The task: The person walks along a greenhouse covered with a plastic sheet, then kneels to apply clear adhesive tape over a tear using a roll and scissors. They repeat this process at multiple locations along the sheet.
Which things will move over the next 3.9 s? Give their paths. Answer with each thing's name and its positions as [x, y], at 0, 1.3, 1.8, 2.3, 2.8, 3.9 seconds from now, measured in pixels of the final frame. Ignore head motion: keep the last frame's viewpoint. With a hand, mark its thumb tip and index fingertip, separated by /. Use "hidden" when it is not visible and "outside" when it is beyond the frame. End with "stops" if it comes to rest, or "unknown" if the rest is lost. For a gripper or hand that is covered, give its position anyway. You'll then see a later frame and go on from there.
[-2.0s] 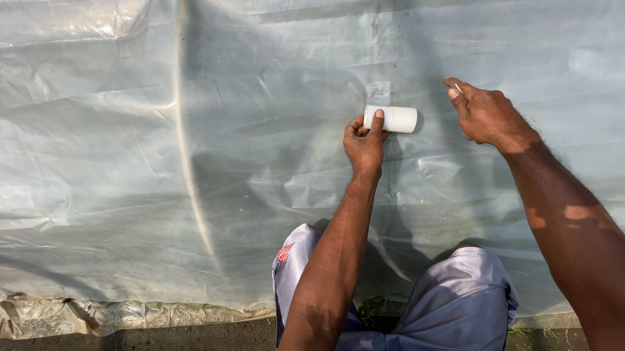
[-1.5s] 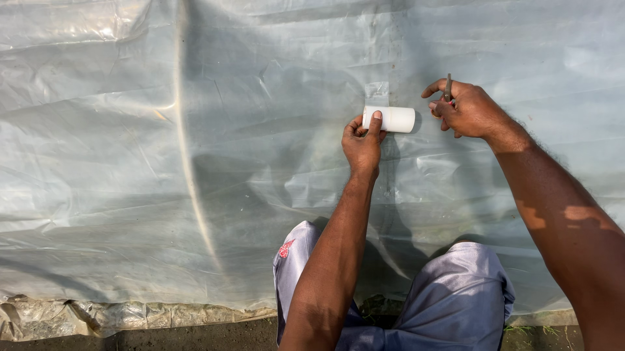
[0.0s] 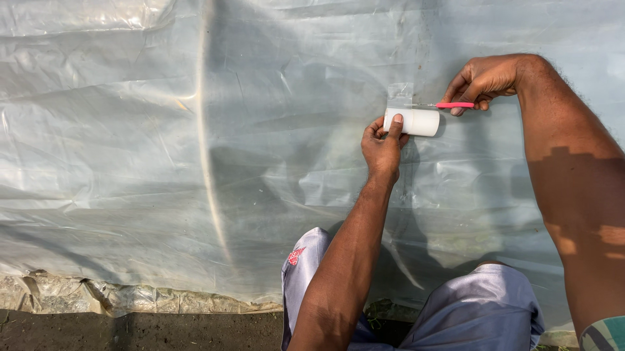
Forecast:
small scissors with pink-red handles: [441, 105] [430, 102] [428, 101] [426, 103] [420, 103] [414, 104]
right hand: [461, 108]/[449, 105] [450, 107]/[439, 103] [444, 108]/[436, 103] [443, 108]/[435, 104] [438, 109]/[429, 106] [431, 116]/[423, 108]

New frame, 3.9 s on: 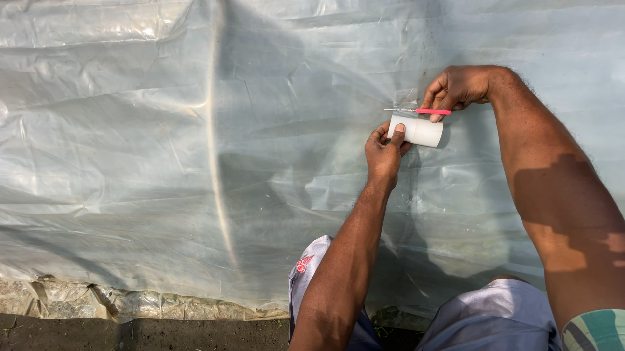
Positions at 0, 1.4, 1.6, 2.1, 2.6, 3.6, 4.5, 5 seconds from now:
white roll of clear tape: [416, 132] [395, 152] [392, 152] [407, 158] [401, 159] [394, 162] [400, 159] [401, 154]
small scissors with pink-red handles: [418, 110] [423, 88] [438, 86] [429, 92] [434, 87] [428, 85] [428, 80] [439, 72]
left hand: [400, 126]/[396, 126] [395, 135]/[372, 98] [392, 136]/[371, 98] [407, 144]/[389, 105] [400, 144]/[383, 107] [393, 146]/[373, 111] [399, 144]/[379, 109] [401, 139]/[380, 102]
right hand: [435, 122]/[427, 114] [395, 105]/[423, 97] [408, 105]/[432, 101] [408, 104]/[432, 100] [413, 100]/[433, 97] [406, 102]/[427, 91] [397, 101]/[431, 82] [405, 89]/[435, 74]

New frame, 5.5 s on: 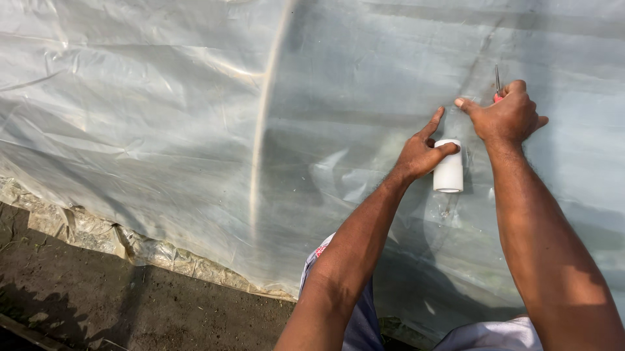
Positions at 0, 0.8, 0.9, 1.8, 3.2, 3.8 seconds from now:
white roll of clear tape: [448, 166] [423, 187] [417, 189] [355, 207] outside outside
small scissors with pink-red handles: [498, 92] [506, 108] [485, 121] [387, 153] [86, 235] outside
left hand: [455, 150]/[439, 110] [423, 171]/[404, 131] [417, 172]/[399, 132] [344, 195]/[325, 184] outside outside
right hand: [459, 104]/[500, 96] [471, 128]/[508, 112] [458, 144]/[485, 127] [365, 153]/[362, 155] [18, 246]/[81, 276] outside

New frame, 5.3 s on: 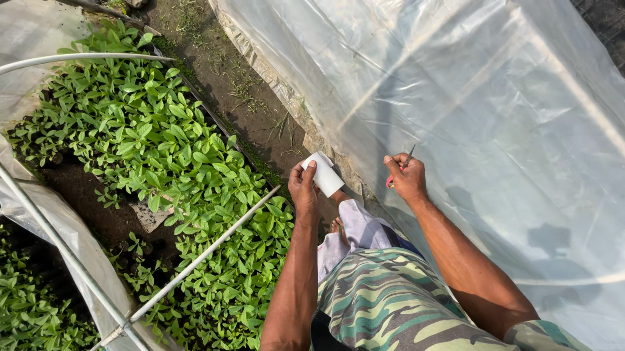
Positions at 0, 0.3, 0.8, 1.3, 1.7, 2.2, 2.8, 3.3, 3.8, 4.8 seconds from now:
white roll of clear tape: [323, 174] [313, 114] [270, 40] outside outside outside outside outside outside outside
small scissors with pink-red handles: [401, 167] [388, 111] [340, 37] outside outside outside outside outside outside outside
left hand: [312, 166]/[308, 163] [304, 100]/[299, 99] [261, 22]/[259, 24] outside outside outside outside outside outside outside
right hand: [386, 159]/[386, 166] [374, 98]/[372, 107] [326, 24]/[327, 35] outside outside outside outside outside outside outside

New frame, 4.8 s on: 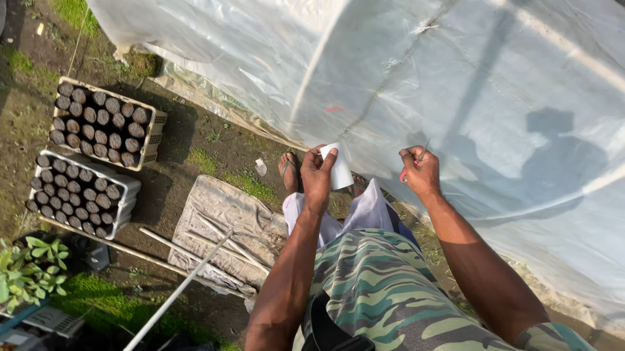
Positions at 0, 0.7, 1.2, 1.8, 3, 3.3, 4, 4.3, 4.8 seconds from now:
white roll of clear tape: [337, 167] [324, 120] [367, 72] [371, 70] [382, 65] [387, 62] [382, 74] [377, 65] [391, 44]
small scissors with pink-red handles: [413, 163] [384, 143] hidden hidden [406, 75] [409, 74] [404, 80] [405, 78] [408, 74]
left hand: [332, 150]/[327, 146] [326, 104]/[323, 100] [372, 59]/[368, 55] [377, 57]/[371, 53] [387, 58]/[388, 50] [390, 56]/[396, 46] [387, 72]/[390, 60] [388, 69]/[385, 54] [398, 52]/[393, 28]
right hand: [402, 152]/[402, 156] [375, 133]/[377, 126] [410, 56]/[429, 25] [400, 60]/[416, 27] [392, 65]/[393, 68] [397, 65]/[398, 68] [394, 72]/[395, 75] [397, 69]/[399, 73] [402, 61]/[403, 65]

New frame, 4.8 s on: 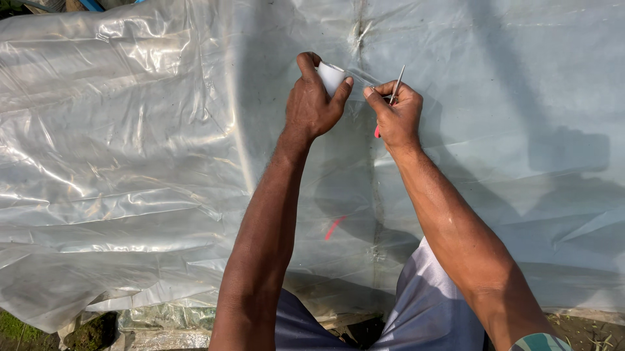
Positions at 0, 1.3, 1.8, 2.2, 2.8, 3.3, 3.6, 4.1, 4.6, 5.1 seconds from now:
white roll of clear tape: [332, 80] [335, 23] [340, 25] stops
small scissors with pink-red handles: [391, 101] [390, 74] [383, 69] [384, 64] [381, 65] [381, 62] [380, 59] [381, 53] [381, 48] [379, 40]
left hand: [349, 81]/[318, 61] [346, 40]/outside [344, 47]/[328, 8] [345, 48]/[329, 10] [344, 53]/[330, 14] [346, 55]/[330, 18] [346, 55]/[329, 18] [336, 50]/[326, 17] [334, 48]/[325, 13] [340, 49]/[326, 15]
right hand: [368, 91]/[374, 97] [370, 63]/[375, 69] [359, 60]/[365, 71] [358, 59]/[366, 70] [355, 65]/[365, 72] [351, 65]/[371, 74] [350, 66]/[374, 74] [348, 63]/[382, 55] [351, 58]/[380, 52] [356, 49]/[383, 43]

